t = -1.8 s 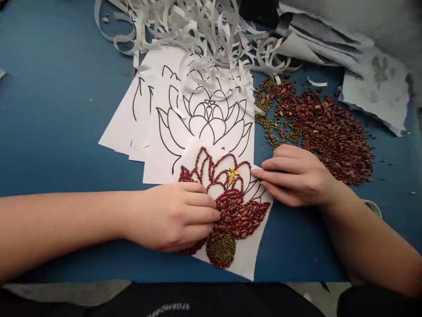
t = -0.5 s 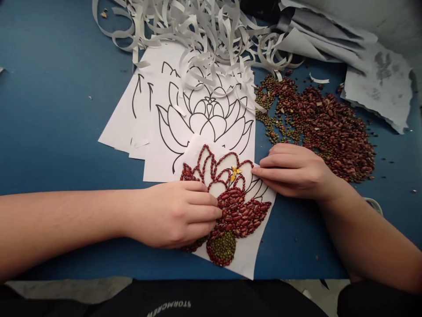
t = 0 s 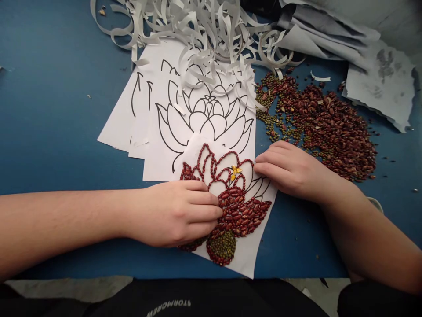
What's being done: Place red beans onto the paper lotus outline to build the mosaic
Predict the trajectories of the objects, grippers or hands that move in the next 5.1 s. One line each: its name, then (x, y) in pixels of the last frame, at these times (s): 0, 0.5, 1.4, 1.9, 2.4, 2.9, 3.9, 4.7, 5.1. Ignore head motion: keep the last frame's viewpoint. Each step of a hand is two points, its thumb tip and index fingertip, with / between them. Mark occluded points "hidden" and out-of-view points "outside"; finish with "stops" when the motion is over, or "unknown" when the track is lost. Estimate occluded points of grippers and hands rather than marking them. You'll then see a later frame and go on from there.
small red bean: hidden hidden hidden hidden (296, 123) (294, 124) (249, 184) (247, 190) (247, 190)
right hand: (262, 168)/(255, 173) (253, 184)/(248, 190) (253, 188)/(249, 193) (291, 140)/(287, 139) (299, 126)/(293, 125) (298, 124)/(293, 125) (256, 188)/(253, 190) (307, 120)/(301, 122) (297, 117)/(289, 118)

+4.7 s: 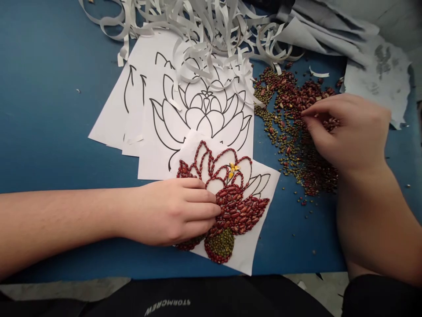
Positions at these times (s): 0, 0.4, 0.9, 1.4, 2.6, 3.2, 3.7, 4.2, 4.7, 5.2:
small red bean: hidden hidden (293, 113) (292, 112) (247, 180) (247, 183) stops
small red bean: hidden hidden hidden hidden hidden hidden hidden (289, 117) (274, 139) (250, 177)
right hand: (305, 116)/(298, 118) (295, 114)/(287, 115) (295, 112)/(289, 114) (295, 111)/(290, 116) (257, 182)/(249, 183) (256, 183)/(250, 185) (287, 126)/(284, 128) (292, 119)/(288, 120) (276, 138)/(275, 140) (258, 175)/(250, 181)

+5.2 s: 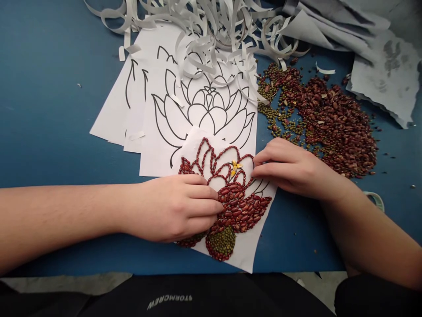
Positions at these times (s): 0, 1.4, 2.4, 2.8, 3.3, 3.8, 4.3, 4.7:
small red bean: hidden hidden hidden (295, 111) (282, 124) (253, 171) stops
right hand: (261, 173)/(253, 179) (263, 169)/(256, 175) (295, 111)/(288, 113) (298, 113)/(293, 114) (285, 126)/(282, 129) (262, 172)/(254, 175) (263, 170)/(254, 176) (259, 170)/(254, 176)

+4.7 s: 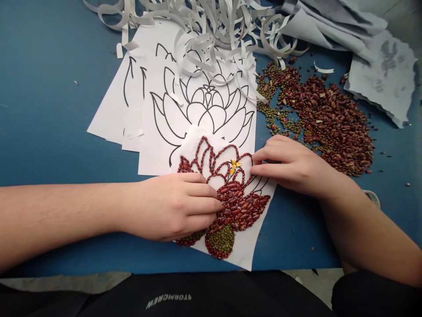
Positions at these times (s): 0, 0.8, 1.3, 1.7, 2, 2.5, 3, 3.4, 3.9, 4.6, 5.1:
small red bean: hidden (284, 103) (287, 104) (256, 161) (253, 166) stops
right hand: (258, 168)/(253, 175) (285, 105)/(280, 105) (289, 107)/(285, 107) (263, 162)/(256, 168) (262, 163)/(253, 171) (261, 164)/(254, 170) (261, 162)/(253, 172) (260, 163)/(251, 171) (261, 162)/(252, 171) (282, 125)/(280, 128) (286, 118)/(283, 110)

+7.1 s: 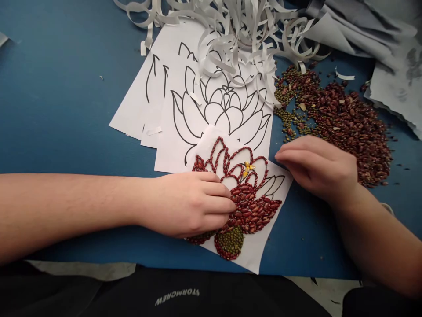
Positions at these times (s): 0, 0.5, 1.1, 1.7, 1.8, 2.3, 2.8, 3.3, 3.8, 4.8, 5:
small red bean: (276, 158) (270, 162) (267, 167) (267, 167) (266, 167) (267, 166) (266, 166) (267, 166) stops
right hand: (282, 160)/(274, 163) (277, 169)/(269, 169) (275, 168)/(267, 172) (277, 170)/(268, 173) (277, 169)/(266, 173) (277, 169)/(268, 171) (276, 171)/(265, 175) (275, 171)/(264, 173) (278, 168)/(264, 169) stops

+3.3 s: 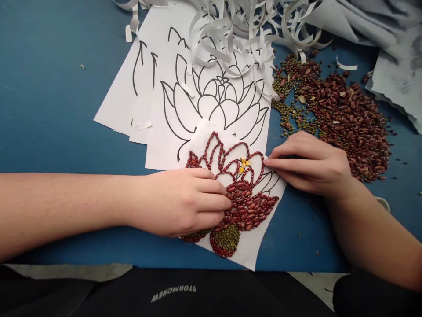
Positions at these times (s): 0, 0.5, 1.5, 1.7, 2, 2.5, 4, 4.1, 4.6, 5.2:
right hand: (272, 168)/(261, 170) (276, 165)/(261, 166) (276, 164)/(264, 165) (275, 164)/(264, 164) (275, 163)/(262, 165) (274, 163)/(261, 165) (275, 164)/(266, 161) (273, 166)/(264, 163) (266, 170)/(262, 167) (309, 109)/(303, 101)

